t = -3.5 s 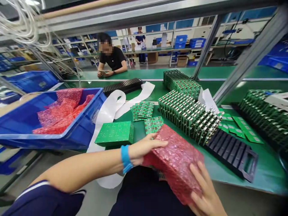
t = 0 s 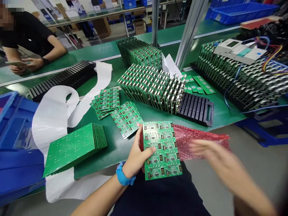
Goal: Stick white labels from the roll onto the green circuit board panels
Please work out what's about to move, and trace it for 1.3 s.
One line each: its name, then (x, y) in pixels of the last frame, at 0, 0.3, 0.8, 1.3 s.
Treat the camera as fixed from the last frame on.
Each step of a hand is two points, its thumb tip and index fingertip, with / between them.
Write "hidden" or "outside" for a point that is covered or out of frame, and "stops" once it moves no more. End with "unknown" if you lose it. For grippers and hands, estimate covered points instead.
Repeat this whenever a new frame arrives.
red bubble wrap sheet: (194, 143) (200, 145) (208, 150) (209, 153)
stack of green circuit board panels: (161, 150) (174, 147) (178, 144) (180, 144)
left hand: (156, 146)/(143, 126) (166, 143)/(150, 121) (169, 140)/(155, 120) (160, 135)/(153, 120)
right hand: (192, 155)/(187, 142) (180, 147)/(176, 136) (189, 148)/(181, 145) (192, 151)/(185, 146)

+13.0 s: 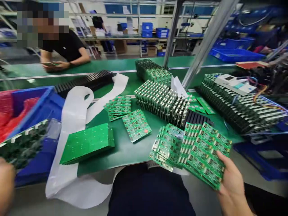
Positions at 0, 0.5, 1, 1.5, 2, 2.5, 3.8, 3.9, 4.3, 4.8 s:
stack of green circuit board panels: (205, 154) (203, 151) (209, 157) (191, 157) (185, 163) (164, 141) (168, 147) (169, 148) (167, 141) (167, 144)
small bunch of green circuit board panels: (167, 146) (167, 146) (173, 147) (169, 145) (172, 133) hidden hidden hidden hidden hidden
right hand: (217, 150)/(213, 145) (211, 146)/(207, 142) (216, 150)/(208, 150) (201, 152)/(190, 149) (202, 163)/(185, 154) (174, 147)/(165, 129) (177, 152)/(166, 141) (179, 154)/(170, 146) (176, 158)/(173, 153) unknown

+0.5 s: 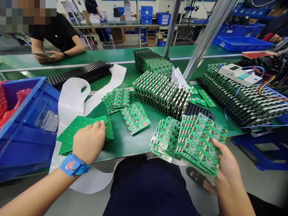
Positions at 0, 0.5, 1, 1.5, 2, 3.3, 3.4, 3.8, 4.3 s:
stack of green circuit board panels: (201, 143) (206, 148) (189, 149) (183, 154) (162, 133) (166, 139) (167, 140) (166, 133) (166, 136)
small bunch of green circuit board panels: (166, 138) (171, 139) (167, 137) (171, 125) hidden hidden hidden hidden hidden
left hand: (103, 128)/(103, 122) (163, 141)/(156, 131) (174, 142)/(167, 132) (160, 131)/(166, 118) (158, 111)/(163, 117) (161, 156)/(152, 135) (158, 155)/(156, 140) (160, 149)/(168, 147) (154, 150)/(163, 152)
right hand: (210, 138)/(205, 134) (214, 142)/(206, 142) (199, 143)/(188, 141) (200, 154)/(183, 145) (172, 139)/(163, 121) (175, 144)/(165, 133) (177, 145)/(168, 138) (174, 149)/(171, 145) unknown

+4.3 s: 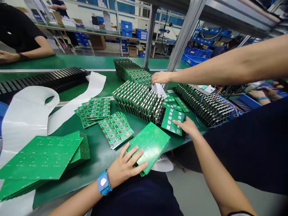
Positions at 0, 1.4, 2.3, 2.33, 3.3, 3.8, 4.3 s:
stack of green circuit board panels: (148, 146) (151, 146) (158, 140) stops
small pile of populated circuit panels: (116, 130) (116, 130) (116, 130) (116, 130) (109, 124) (112, 121) (112, 123)
left hand: (138, 163)/(147, 163) (137, 162)/(148, 166) (119, 154)/(115, 137) (119, 153)/(117, 136) (104, 134)/(102, 126) (94, 119)/(101, 106) (100, 126)/(102, 116)

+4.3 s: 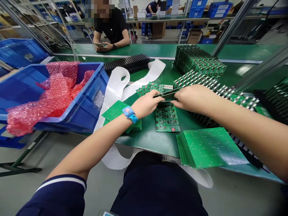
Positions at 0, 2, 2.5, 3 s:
small pile of populated circuit panels: (167, 108) (167, 119) stops
fanned pile of populated circuit panels: (149, 89) (147, 91) (141, 91) (141, 92)
left hand: (160, 107)/(164, 99) (143, 89)/(143, 90) (140, 89)/(140, 90) (139, 93)/(140, 95)
right hand: (174, 105)/(180, 105) (164, 104)/(166, 104) (143, 101)/(144, 91) (148, 86)/(147, 83)

